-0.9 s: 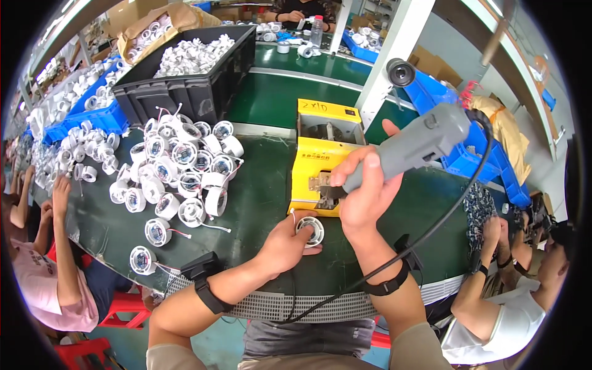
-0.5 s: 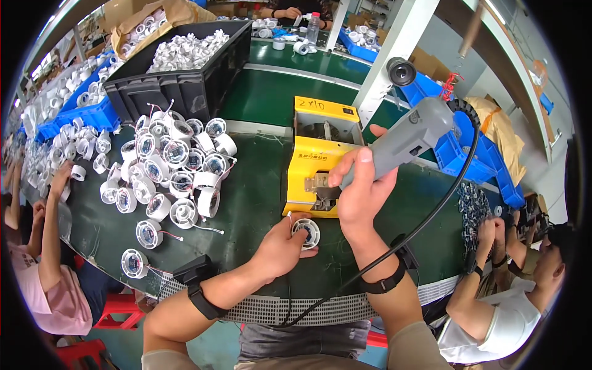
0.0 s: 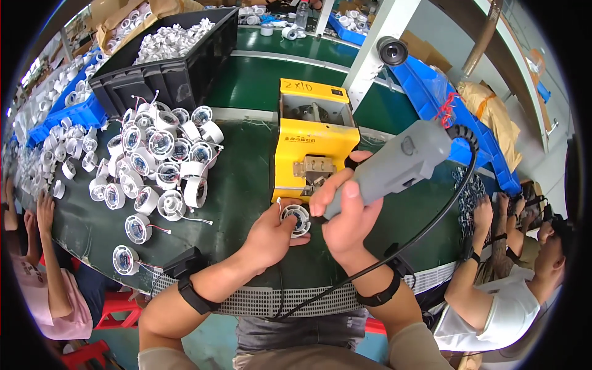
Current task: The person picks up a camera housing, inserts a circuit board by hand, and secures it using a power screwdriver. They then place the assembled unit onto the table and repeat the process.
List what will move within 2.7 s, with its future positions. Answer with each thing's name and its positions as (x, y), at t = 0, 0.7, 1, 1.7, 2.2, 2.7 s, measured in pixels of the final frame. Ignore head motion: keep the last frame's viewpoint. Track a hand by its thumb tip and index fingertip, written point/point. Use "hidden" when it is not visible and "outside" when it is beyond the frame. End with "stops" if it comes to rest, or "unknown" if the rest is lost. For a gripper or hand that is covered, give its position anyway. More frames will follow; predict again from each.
gray power screwdriver: (393, 166) (376, 168) (367, 165) (382, 162) (337, 148) (269, 152)
white round camera housing: (295, 220) (297, 220) (298, 221) (252, 216) hidden hidden
white round camera housing: (126, 260) (126, 260) (126, 260) (126, 260) (135, 266) (351, 319)
left hand: (295, 218)/(303, 207) (297, 215)/(303, 208) (297, 214)/(302, 207) (254, 217)/(243, 184) (148, 278)/(137, 242) (337, 309)/(334, 290)
right hand: (348, 179)/(352, 152) (338, 183)/(340, 156) (332, 186)/(332, 158) (352, 176)/(358, 156) (327, 181)/(363, 151) (352, 303)/(345, 290)

